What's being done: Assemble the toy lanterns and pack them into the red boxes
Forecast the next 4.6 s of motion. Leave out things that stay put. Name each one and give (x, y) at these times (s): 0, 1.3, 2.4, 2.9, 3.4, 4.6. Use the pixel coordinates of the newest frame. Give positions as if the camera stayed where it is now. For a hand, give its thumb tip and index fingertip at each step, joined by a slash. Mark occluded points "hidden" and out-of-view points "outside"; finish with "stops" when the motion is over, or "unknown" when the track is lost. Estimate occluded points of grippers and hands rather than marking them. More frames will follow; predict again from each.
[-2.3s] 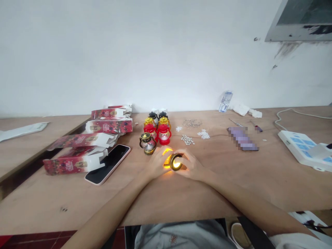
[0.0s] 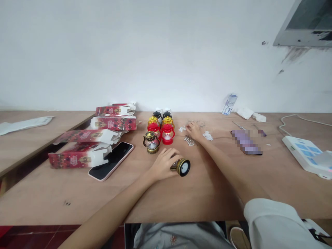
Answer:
bronze toy lantern: (179, 166) (172, 155) (173, 156) (171, 155) (173, 154) (175, 147)
left hand: (181, 169)/(183, 160) (173, 158)/(173, 149) (173, 159)/(173, 150) (173, 158)/(173, 151) (174, 157)/(174, 146) (172, 147)/(167, 145)
right hand: (187, 126)/(186, 128) (184, 152)/(180, 152) (183, 153)/(180, 155) (180, 152)/(181, 153) (201, 127)/(201, 129) (204, 139)/(200, 140)

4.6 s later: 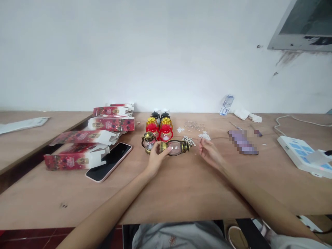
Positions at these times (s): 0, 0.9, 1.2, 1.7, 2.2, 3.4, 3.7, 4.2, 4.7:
bronze toy lantern: (173, 147) (177, 149) (178, 150) (180, 152) (178, 149) (175, 146) (177, 147) (184, 153) (193, 146)
left hand: (171, 147)/(165, 145) (173, 148)/(170, 147) (176, 149)/(171, 147) (178, 153)/(172, 150) (176, 150)/(168, 149) (174, 150)/(166, 146) (176, 151)/(167, 146) (180, 159)/(174, 151) (164, 156)/(167, 138)
right hand: (201, 139)/(198, 140) (197, 144)/(194, 144) (196, 144)/(193, 145) (194, 144)/(190, 147) (198, 142)/(197, 145) (190, 154)/(189, 154) (191, 157)/(188, 158) (186, 162)/(200, 146) (190, 153)/(197, 140)

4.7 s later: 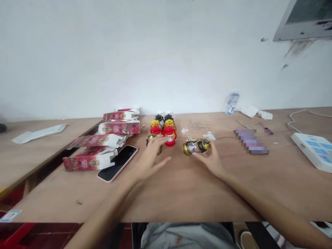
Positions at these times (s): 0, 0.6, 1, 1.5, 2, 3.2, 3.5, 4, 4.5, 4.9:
red cardboard box: (96, 141) (100, 140) (100, 135) (124, 111) (165, 108) (183, 99) (179, 96) (186, 101) (185, 99) (185, 89)
left hand: (167, 157)/(169, 140) (108, 140)/(115, 133) (110, 135)/(108, 128) (135, 118)/(120, 98) (164, 116)/(170, 99) (168, 105)/(173, 93) (178, 111)/(179, 84) (175, 110)/(176, 91) (175, 108)/(174, 102) (176, 112)/(183, 96)
right hand: (193, 154)/(200, 141) (198, 151)/(201, 140) (200, 149)/(205, 139) (214, 126)/(221, 116) (188, 112)/(183, 94) (198, 103)/(202, 102) (188, 110)/(189, 91) (199, 95)/(194, 94) (192, 109)/(190, 94) (190, 108)/(194, 82)

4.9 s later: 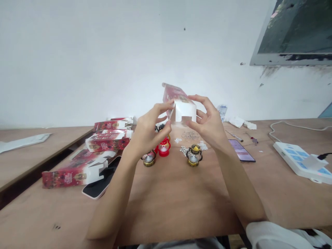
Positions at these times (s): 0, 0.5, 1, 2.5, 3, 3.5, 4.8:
red cardboard box: (179, 106) (175, 94) (184, 121) (169, 130) (171, 130) (174, 131) (170, 138)
left hand: (171, 124)/(177, 110) (172, 125)/(180, 114) (181, 134)/(193, 123) (178, 133)/(176, 121) (181, 136)/(180, 126) (172, 141)/(173, 120) (177, 135)/(162, 110)
right hand: (184, 120)/(187, 98) (192, 114)/(191, 90) (200, 111)/(197, 100) (185, 123)/(183, 117) (181, 125)/(185, 121) (179, 128)/(174, 115) (180, 131)/(179, 111)

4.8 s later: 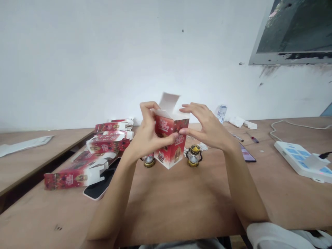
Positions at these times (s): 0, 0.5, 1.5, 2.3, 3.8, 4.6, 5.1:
bronze toy lantern: (193, 156) (194, 156) (196, 117) (184, 126) (184, 122) (185, 122) (187, 124)
red cardboard box: (170, 138) (160, 124) (172, 147) (172, 147) (170, 145) (174, 147) (174, 147)
left hand: (177, 136)/(161, 112) (168, 125)/(151, 107) (175, 149)/(175, 128) (177, 147)/(178, 126) (176, 146)/(178, 126) (177, 146)/(174, 125) (177, 147)/(175, 125)
right hand: (180, 132)/(179, 112) (194, 153)/(192, 141) (205, 102)/(196, 94) (185, 127)/(183, 112) (185, 117)/(184, 106) (189, 125)/(182, 122) (188, 134)/(184, 123)

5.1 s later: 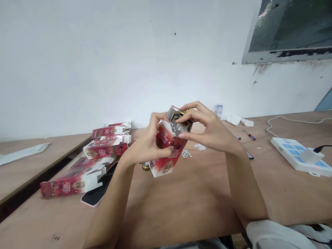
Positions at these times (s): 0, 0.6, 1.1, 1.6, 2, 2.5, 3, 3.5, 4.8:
bronze toy lantern: (179, 126) (178, 127) (178, 131) (177, 152) (176, 167) hidden hidden hidden hidden
red cardboard box: (168, 149) (167, 145) (169, 147) (181, 160) (176, 177) (173, 181) (172, 183) (171, 181) (174, 159)
left hand: (171, 149)/(167, 128) (172, 150)/(168, 129) (172, 153)/(168, 130) (180, 162)/(170, 139) (173, 179)/(170, 150) (175, 189)/(176, 162) (176, 190)/(176, 172) (178, 192)/(161, 162) (174, 191)/(160, 156)
right hand: (181, 135)/(177, 125) (180, 135)/(177, 127) (180, 139)/(176, 131) (184, 144)/(176, 150) (188, 149)/(171, 154) (175, 162)/(163, 149) (178, 176)/(164, 165) (176, 173)/(165, 172) (182, 161)/(172, 136)

